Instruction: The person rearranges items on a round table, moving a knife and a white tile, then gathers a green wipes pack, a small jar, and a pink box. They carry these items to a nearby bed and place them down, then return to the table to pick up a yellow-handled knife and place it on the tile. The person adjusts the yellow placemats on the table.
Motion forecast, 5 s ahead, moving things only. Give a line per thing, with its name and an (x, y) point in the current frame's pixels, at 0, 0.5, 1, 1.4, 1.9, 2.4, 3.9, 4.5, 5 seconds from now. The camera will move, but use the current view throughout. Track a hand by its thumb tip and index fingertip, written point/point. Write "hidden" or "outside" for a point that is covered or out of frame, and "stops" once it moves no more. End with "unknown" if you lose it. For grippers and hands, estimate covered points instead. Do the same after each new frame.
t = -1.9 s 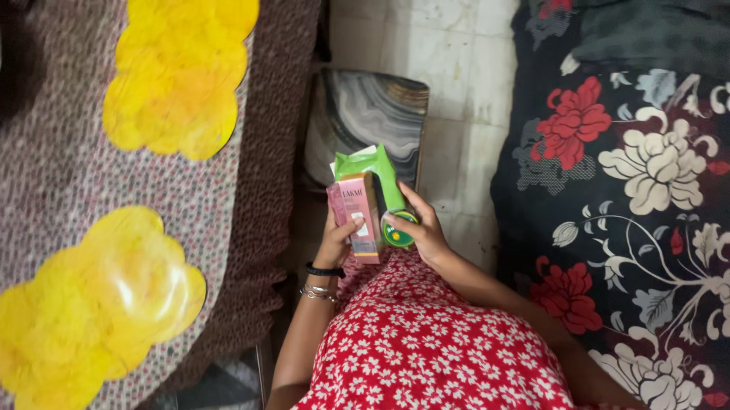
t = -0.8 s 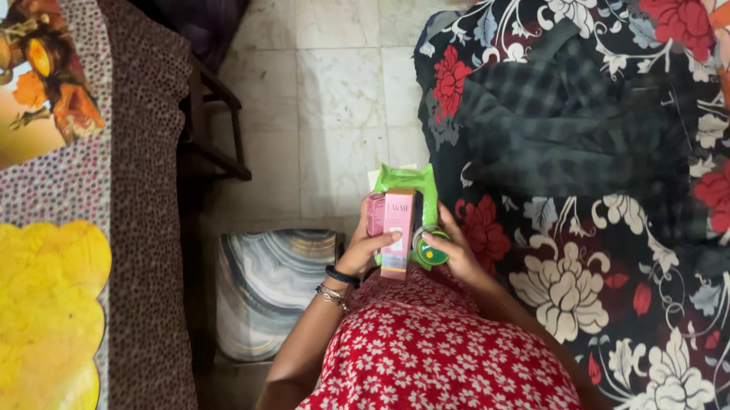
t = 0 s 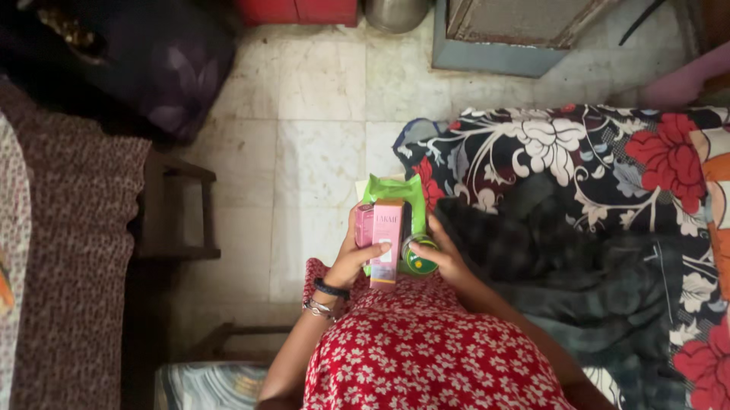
green wipes pack: (399, 214) outside outside outside outside (479, 31) (492, 66) (506, 73) (506, 73)
pink Lakme box: (387, 243) (356, 69) (347, 15) (387, 35) (446, 59) (455, 72) (448, 52) (447, 81) (461, 86)
small round green jar: (421, 256) (364, 3) outside outside (459, 10) (475, 39) (493, 79) (495, 88) (482, 85)
flat cream box: (366, 189) outside outside outside outside (481, 14) (488, 11) (500, 16) (500, 16)
small dark pink bottle: (364, 225) (352, 111) (355, 74) (388, 82) (438, 89) (441, 100) (426, 83) (426, 105) (423, 112)
left hand: (387, 246)/(371, 202) (370, 147)/(368, 107) (361, 112)/(375, 79) (387, 116)/(405, 93) (433, 119)/(449, 102) (437, 125)/(444, 108) (427, 115)/(421, 100) (423, 122)/(424, 114) (416, 127)/(410, 124)
right hand: (414, 246)/(414, 210) (392, 166)/(409, 135) (379, 128)/(405, 112) (400, 125)/(426, 118) (443, 131)/(450, 127) (446, 132)/(453, 132) (470, 165)/(472, 171) (467, 172)/(476, 184) (450, 171)/(457, 173)

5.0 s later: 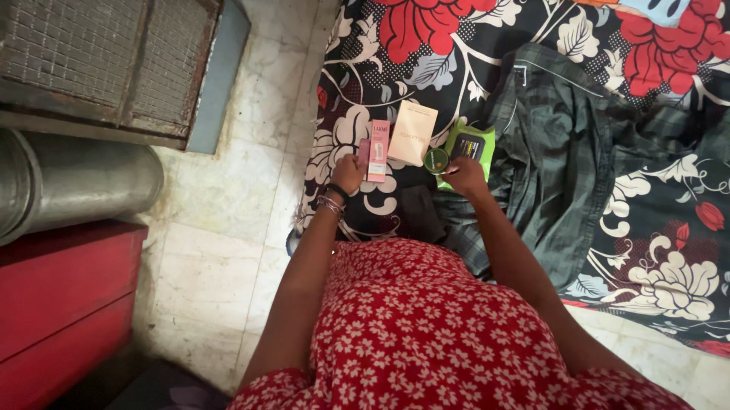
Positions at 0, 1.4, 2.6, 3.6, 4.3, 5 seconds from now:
small round green jar: (437, 161) (422, 131) (422, 131) hidden hidden hidden
small dark pink bottle: (363, 153) (394, 110) (437, 84) hidden hidden hidden
left hand: (366, 162)/(356, 158) (394, 128)/(384, 123) (358, 167)/(359, 161) (235, 331)/(233, 324) outside/(204, 408) outside
right hand: (440, 176)/(448, 171) (423, 156)/(444, 123) (412, 162)/(415, 150) (290, 274)/(281, 249) (227, 328)/(213, 314) outside

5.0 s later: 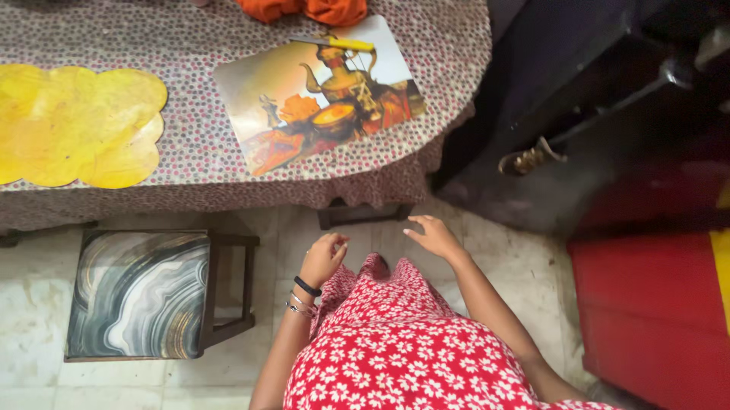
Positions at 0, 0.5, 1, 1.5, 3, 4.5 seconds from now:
yellow-handled knife: (336, 43) (336, 43) (336, 43) (344, 46) (297, 244) outside
left hand: (346, 246)/(347, 239) (317, 212)/(316, 206) (258, 171)/(260, 167) (244, 143)/(249, 140) (267, 305)/(269, 296) outside
right hand: (407, 232)/(411, 219) (412, 164)/(416, 162) (371, 104)/(387, 78) (365, 75)/(389, 44) (330, 262)/(332, 249) outside

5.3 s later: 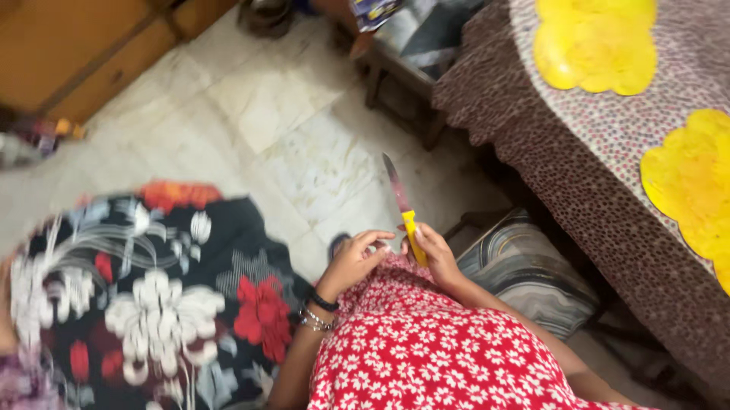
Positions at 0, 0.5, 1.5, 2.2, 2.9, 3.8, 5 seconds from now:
yellow-handled knife: (406, 212) (455, 138) (620, 131) outside (719, 27) (709, 22) (695, 34)
long wooden-handled knife: hidden hidden outside outside outside (717, 50) (691, 72)
left hand: (387, 249)/(391, 235) (406, 145)/(416, 141) (546, 122)/(548, 125) (556, 96)/(560, 97) (559, 90)/(560, 93) (558, 93)/(560, 96) (595, 78)/(596, 80)
right hand: (419, 230)/(400, 229) (454, 163)/(450, 152) (610, 144)/(611, 140) (709, 43)/(725, 29) (693, 50)/(719, 38) (677, 50)/(710, 54) (691, 48)/(709, 53)

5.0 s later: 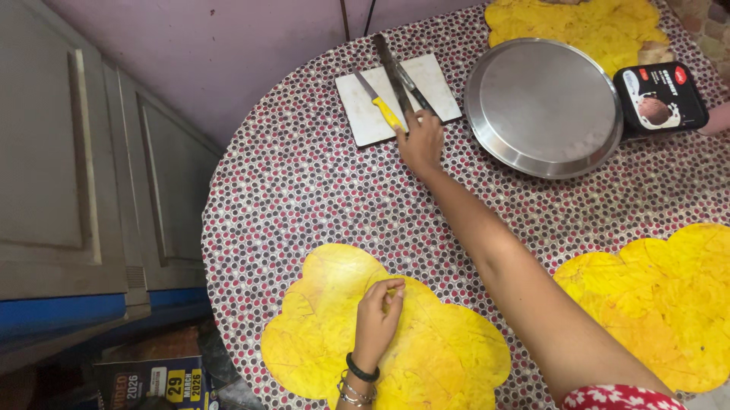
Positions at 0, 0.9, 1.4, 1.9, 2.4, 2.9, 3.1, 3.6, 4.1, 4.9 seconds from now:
black-handled knife: (413, 89) (413, 81) (414, 90) (411, 114) stops
yellow scalloped placemat: (383, 342) (383, 342) (383, 342) (383, 342) (383, 342) (383, 342) (383, 342) (402, 396) (401, 379) (376, 336)
left hand: (402, 291)/(401, 282) (400, 304)/(398, 296) (404, 311)/(403, 302) (401, 354)/(400, 345) outside outside outside outside outside outside/(310, 409)
right hand: (398, 128)/(410, 114) (431, 104)/(433, 92) (432, 121)/(430, 105) (461, 305)/(460, 293) (461, 397)/(459, 382) outside/(497, 389) outside/(495, 390) (512, 390)/(499, 372) (507, 382)/(502, 374) (494, 361)/(493, 350)

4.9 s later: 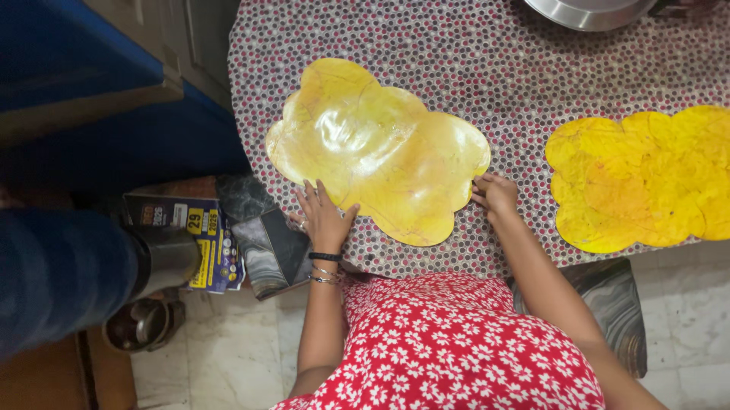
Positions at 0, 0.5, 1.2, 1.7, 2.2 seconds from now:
yellow scalloped placemat: (378, 151) (375, 155) (335, 140) stops
yellow scalloped placemat: (652, 179) (652, 179) (652, 179) (613, 172) (608, 174)
left hand: (358, 207)/(317, 181) (361, 212)/(319, 181) (474, 241)/(475, 225) (526, 221)/(520, 213) (547, 220)/(521, 206)
right hand: (477, 180)/(478, 175) (488, 202)/(495, 194) (573, 246)/(579, 244) (670, 245)/(676, 244) (699, 222)/(699, 223)

